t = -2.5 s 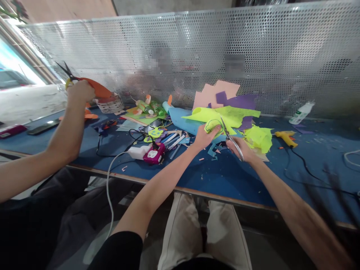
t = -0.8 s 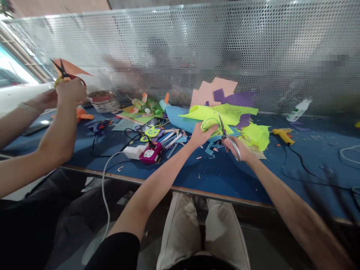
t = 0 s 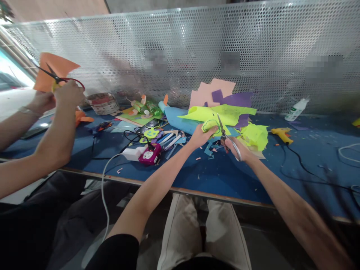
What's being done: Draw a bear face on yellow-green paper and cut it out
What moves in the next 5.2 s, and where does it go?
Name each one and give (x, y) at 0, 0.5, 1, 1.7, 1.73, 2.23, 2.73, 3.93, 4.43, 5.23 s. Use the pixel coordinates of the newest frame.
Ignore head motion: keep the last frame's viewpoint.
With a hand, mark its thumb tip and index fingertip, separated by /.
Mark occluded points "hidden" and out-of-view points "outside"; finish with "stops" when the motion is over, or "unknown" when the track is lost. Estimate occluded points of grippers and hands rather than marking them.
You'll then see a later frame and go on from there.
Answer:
yellow-green paper piece with bear face: (212, 127) (211, 124) (209, 125) (210, 125) (210, 125) (210, 124) (209, 123) (204, 121) (206, 123) (209, 126)
left hand: (219, 127)/(213, 134) (217, 125)/(213, 132) (215, 124)/(211, 132) (216, 125)/(212, 133) (217, 126)/(212, 133) (216, 123)/(212, 131) (216, 122)/(211, 130) (208, 118)/(207, 124) (212, 121)/(208, 127) (217, 124)/(210, 131)

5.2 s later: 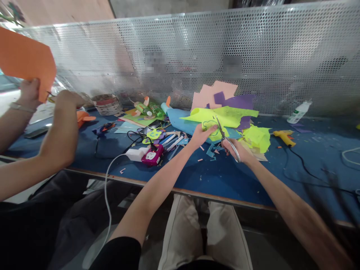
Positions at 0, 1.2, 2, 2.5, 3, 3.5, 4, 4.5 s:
silver metal scissors: (225, 139) (225, 137) (226, 139) (227, 140) (229, 143) (249, 126) (260, 132) (259, 125)
yellow-green paper piece with bear face: (211, 127) (211, 129) (213, 133) (213, 134) (213, 136) (214, 136) (215, 131) (225, 142)
left hand: (219, 126)/(212, 133) (218, 124)/(213, 129) (219, 131)/(209, 135) (220, 133)/(209, 137) (220, 135)/(212, 139) (223, 134)/(218, 136) (217, 127)/(214, 123) (226, 144)/(217, 144)
right hand: (222, 140)/(225, 150) (220, 140)/(229, 150) (223, 143)/(228, 150) (224, 145)/(228, 150) (224, 147)/(227, 150) (242, 127)/(239, 137) (250, 126)/(250, 133) (239, 131)/(235, 126)

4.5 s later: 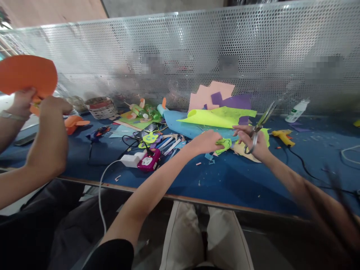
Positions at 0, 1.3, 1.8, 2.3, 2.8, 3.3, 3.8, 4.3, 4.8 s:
silver metal scissors: (258, 127) (244, 140) (240, 140) (234, 148) (232, 148) stops
yellow-green paper piece with bear face: (223, 145) (226, 143) (213, 134) (207, 132) (213, 137) stops
left hand: (225, 147)/(215, 147) (230, 146)/(234, 141) (217, 131)/(217, 139) (212, 129)/(213, 140) (220, 135)/(219, 146) (222, 134)/(220, 144) (223, 137)/(221, 146) (223, 136)/(221, 145) (221, 134)/(219, 144)
right hand: (238, 134)/(233, 129) (227, 148)/(233, 153) (228, 145)/(231, 151) (224, 151)/(232, 152) (223, 152)/(229, 153) (223, 153)/(227, 154) (224, 153)/(226, 154) (224, 154)/(228, 155) (224, 151)/(229, 152)

